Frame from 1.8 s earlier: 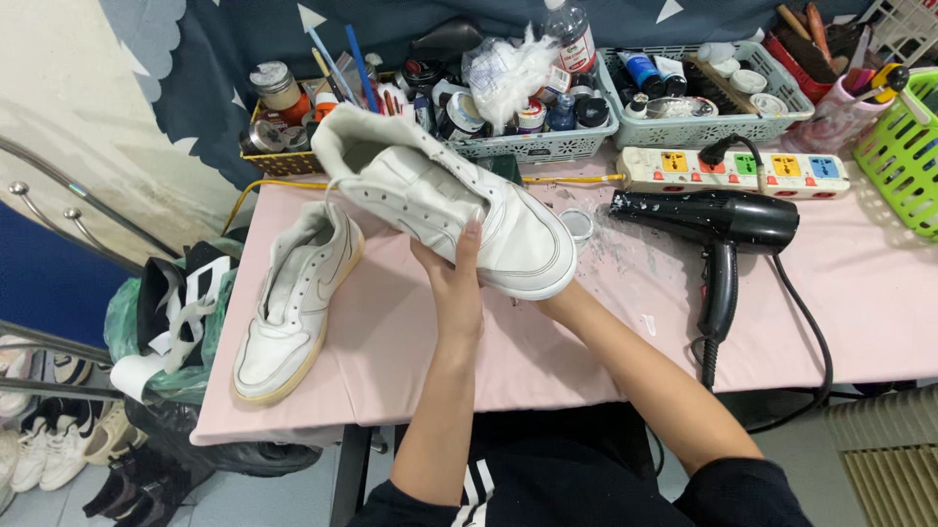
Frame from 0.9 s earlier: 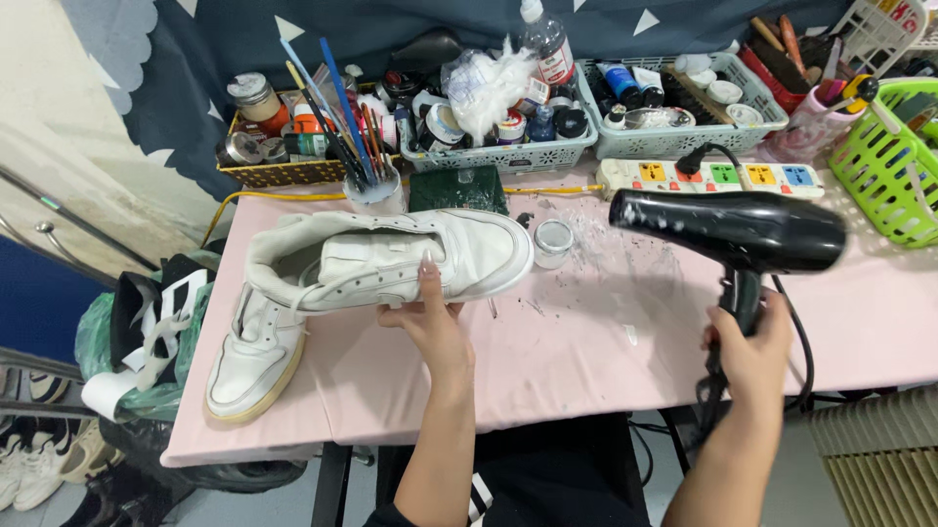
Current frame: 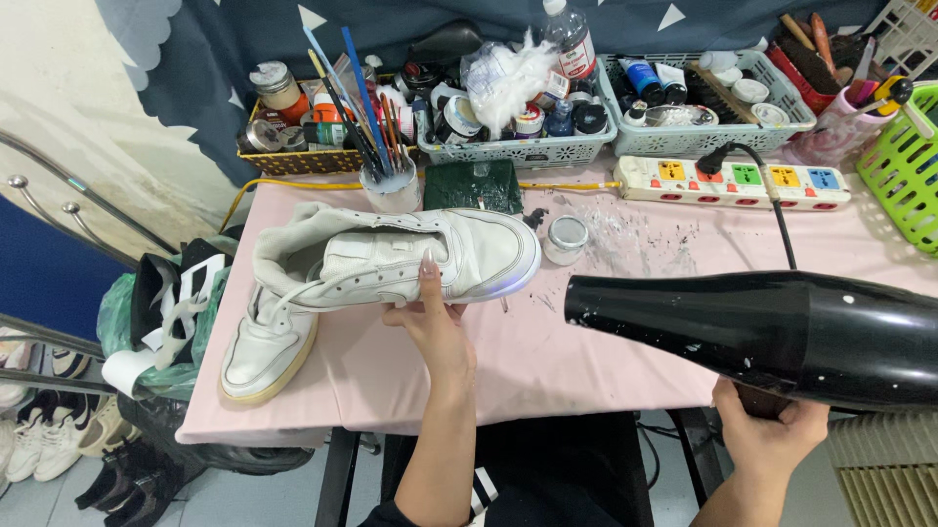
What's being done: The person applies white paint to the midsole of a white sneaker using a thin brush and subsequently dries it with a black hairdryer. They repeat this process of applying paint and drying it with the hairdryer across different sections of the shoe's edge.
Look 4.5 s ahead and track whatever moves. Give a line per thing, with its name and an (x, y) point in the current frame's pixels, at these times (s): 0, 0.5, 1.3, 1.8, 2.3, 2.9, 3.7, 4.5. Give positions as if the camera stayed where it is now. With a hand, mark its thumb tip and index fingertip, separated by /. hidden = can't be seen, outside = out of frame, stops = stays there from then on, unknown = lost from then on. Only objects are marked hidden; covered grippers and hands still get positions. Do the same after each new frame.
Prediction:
white sneaker: (399, 259) (392, 264) (377, 259) (378, 234) (403, 231) (427, 235) (445, 237) (364, 266)
black hairdryer: (784, 340) (776, 351) (766, 351) (745, 344) (742, 346) (741, 352) (761, 343) (758, 365)
left hand: (429, 267)/(392, 274) (416, 273)/(386, 278) (378, 279)/(359, 264) (344, 263)/(373, 234) (358, 253)/(394, 224) (376, 247)/(414, 218) (391, 256)/(433, 227) (383, 288)/(357, 285)
right hand: (728, 368)/(774, 361) (728, 375)/(772, 363) (715, 372)/(756, 361) (701, 356)/(792, 336) (701, 365)/(785, 336) (707, 357)/(797, 339) (718, 366)/(827, 357) (703, 360)/(803, 359)

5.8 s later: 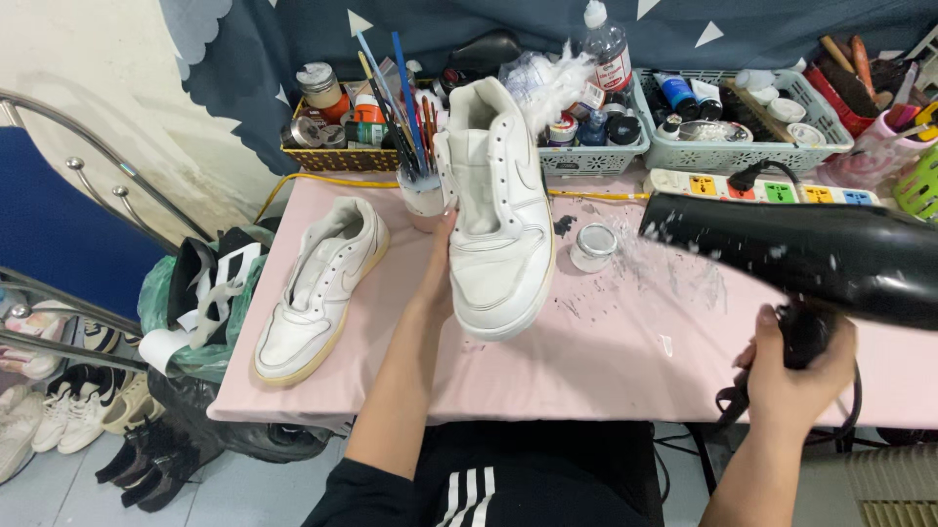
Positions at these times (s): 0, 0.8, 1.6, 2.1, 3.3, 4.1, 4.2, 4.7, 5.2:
white sneaker: (495, 208) (502, 197) (514, 220) (503, 222) (513, 228) (520, 235) stops
black hairdryer: (813, 261) (715, 236) stops
thin paintbrush: hidden hidden (588, 269) (699, 219) (656, 216) (685, 227) (682, 269) (626, 339) (623, 350)
left hand: (449, 211)/(481, 195) (471, 202)/(486, 196) (473, 227)/(515, 235) (475, 235)/(512, 235) (485, 235)/(521, 236) (493, 235)/(523, 240) stops
right hand: (764, 316)/(798, 317) (594, 282)/(596, 262) (594, 250)/(575, 228) (669, 205)/(670, 196) (629, 220)/(634, 218) (678, 227)/(680, 230) (672, 266)/(681, 266) (593, 336)/(606, 331) (589, 338)/(601, 335)

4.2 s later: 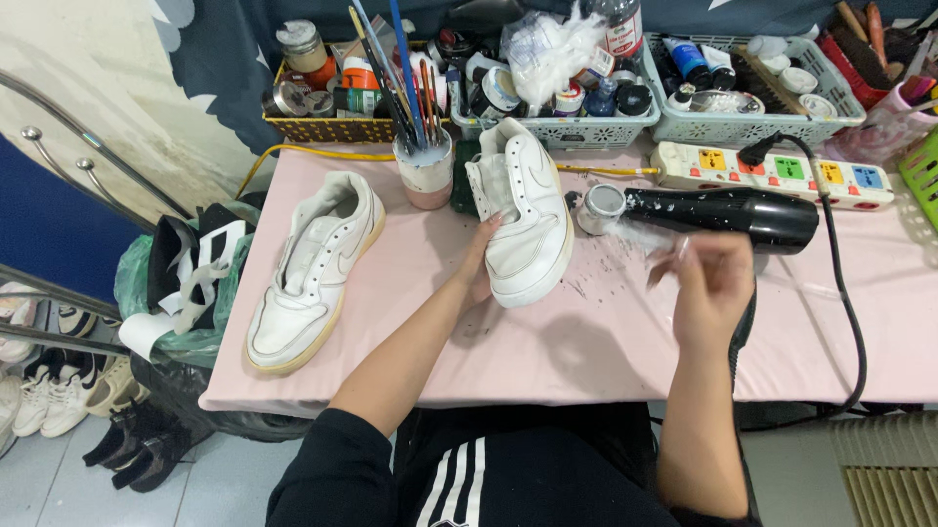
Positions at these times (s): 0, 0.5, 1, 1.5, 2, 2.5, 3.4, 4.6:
white sneaker: (523, 212) (521, 213) (522, 211) (524, 210) (522, 210) (527, 210) (534, 212) (538, 200)
thin paintbrush: (711, 259) (649, 336) (652, 352) (639, 349) (616, 388) (644, 371) (767, 331) (785, 280)
left hand: (497, 216)/(528, 217) (498, 216)/(528, 217) (498, 216)/(530, 216) (499, 214)/(533, 216) (500, 214)/(529, 214) (502, 214)/(535, 216) (511, 219)/(542, 223) (511, 200)/(544, 202)
right hand: (687, 248)/(696, 248) (604, 324)/(618, 319) (599, 326)/(613, 324) (594, 325)/(606, 330) (578, 340)/(582, 347) (613, 321)/(621, 332) (733, 284)/(744, 298) (734, 250)/(751, 264)

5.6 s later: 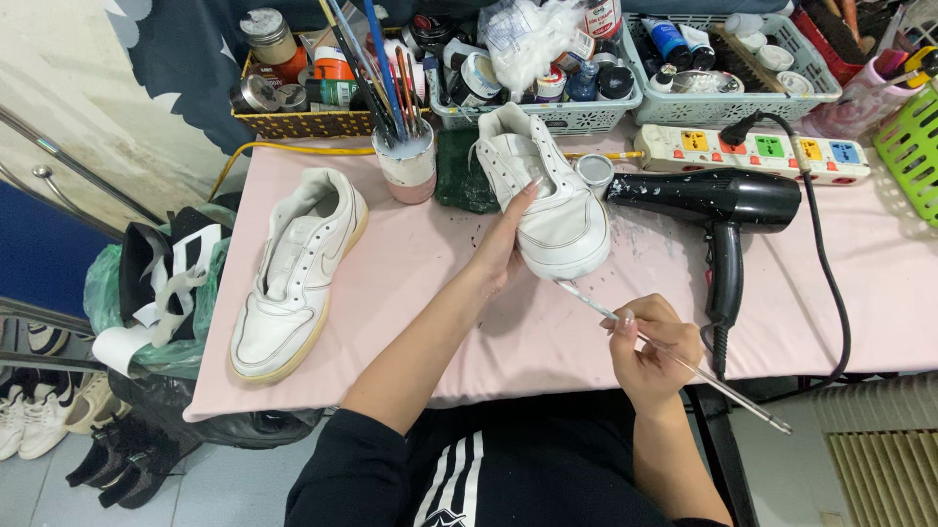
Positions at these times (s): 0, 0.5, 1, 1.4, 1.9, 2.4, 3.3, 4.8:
white sneaker: (542, 192) (545, 193) (539, 195) (529, 196) (528, 194) (517, 187) (507, 188) (515, 176)
thin paintbrush: (674, 356) (652, 367) (699, 369) (729, 357) (702, 349) (661, 275) (615, 190) (733, 332)
small jar of white paint: (594, 174) (594, 174) (594, 174) (594, 174) (594, 174) (594, 174) (579, 239) (589, 226)
left hand: (529, 187)/(547, 193) (532, 188)/(551, 193) (528, 192)/(546, 194) (506, 194)/(544, 199) (502, 204)/(542, 203) (491, 205)/(521, 197) (484, 203)/(517, 194) (503, 202)/(521, 190)
right hand: (621, 310)/(639, 320) (607, 321)/(623, 330) (650, 320)/(666, 327) (684, 311)/(695, 319) (640, 308)/(651, 311) (633, 160)/(648, 169) (591, 220)/(602, 215) (672, 291)/(694, 299)

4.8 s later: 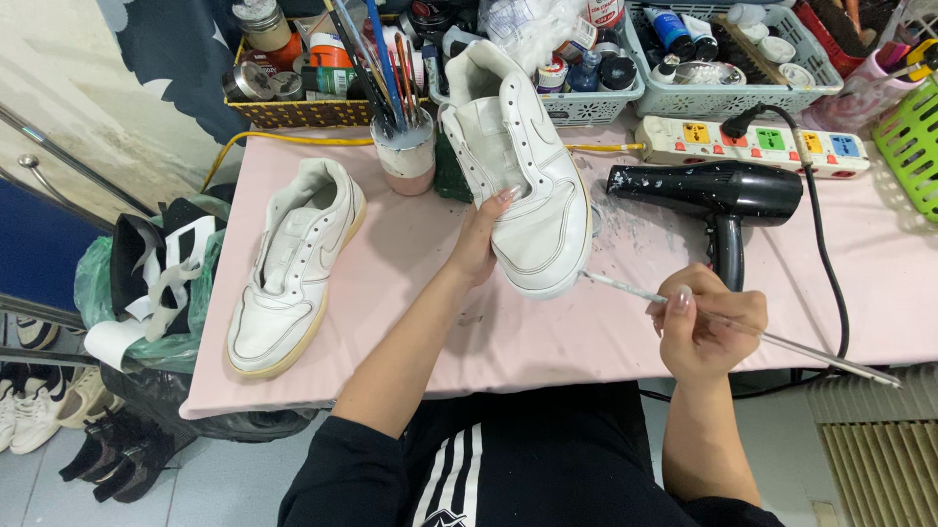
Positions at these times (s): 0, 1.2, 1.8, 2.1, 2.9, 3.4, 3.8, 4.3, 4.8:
thin paintbrush: (739, 328) (661, 382) (680, 385) (735, 354) (768, 362) (735, 343) (744, 392) (707, 397) (702, 410)
left hand: (505, 196)/(523, 184) (510, 198)/(528, 189) (512, 197)/(521, 182) (513, 202)/(535, 192) (514, 210)/(531, 194) (523, 217)/(520, 194) (520, 215)/(518, 196) stops
right hand: (677, 287)/(700, 295) (607, 337)/(619, 346) (614, 332)/(624, 341) (677, 301)/(686, 309) (712, 310)/(731, 317) (683, 310)/(690, 324) (710, 335)/(710, 335) (671, 342)/(648, 351) (659, 352)/(642, 362)

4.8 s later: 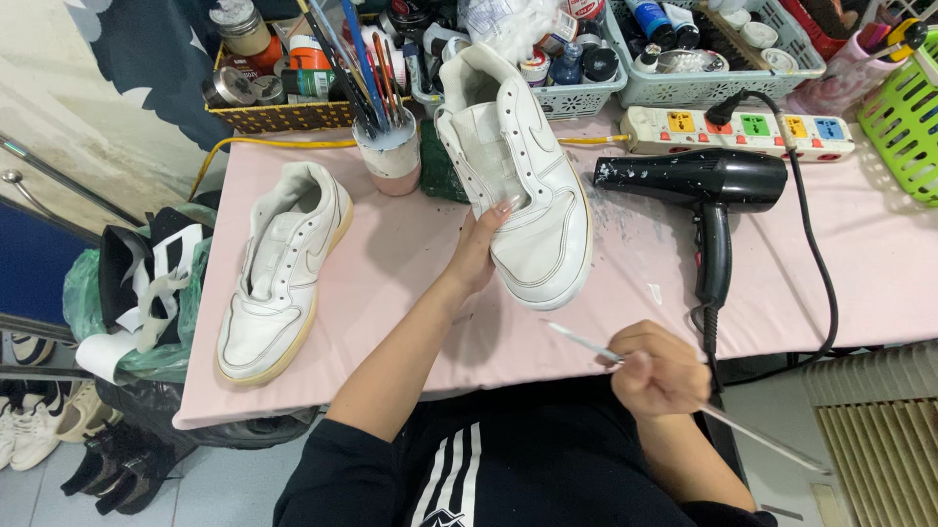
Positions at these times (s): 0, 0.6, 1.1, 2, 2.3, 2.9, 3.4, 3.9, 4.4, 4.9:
thin paintbrush: (689, 398) (695, 371) (729, 361) (608, 170) (618, 170) (758, 250) (699, 298) (714, 328) stops
left hand: (502, 206)/(513, 189) (500, 207)/(521, 194) (490, 214)/(519, 210) (472, 205)/(503, 194) (472, 206)/(506, 194) (479, 204)/(508, 197) (486, 208)/(514, 199) stops
right hand: (645, 342)/(629, 353) (649, 331)/(639, 343) (688, 301)/(680, 307) (572, 188)/(595, 194) (574, 183)/(595, 191) (714, 220)/(717, 237) (641, 272)/(651, 288) (655, 285)/(657, 295) stops

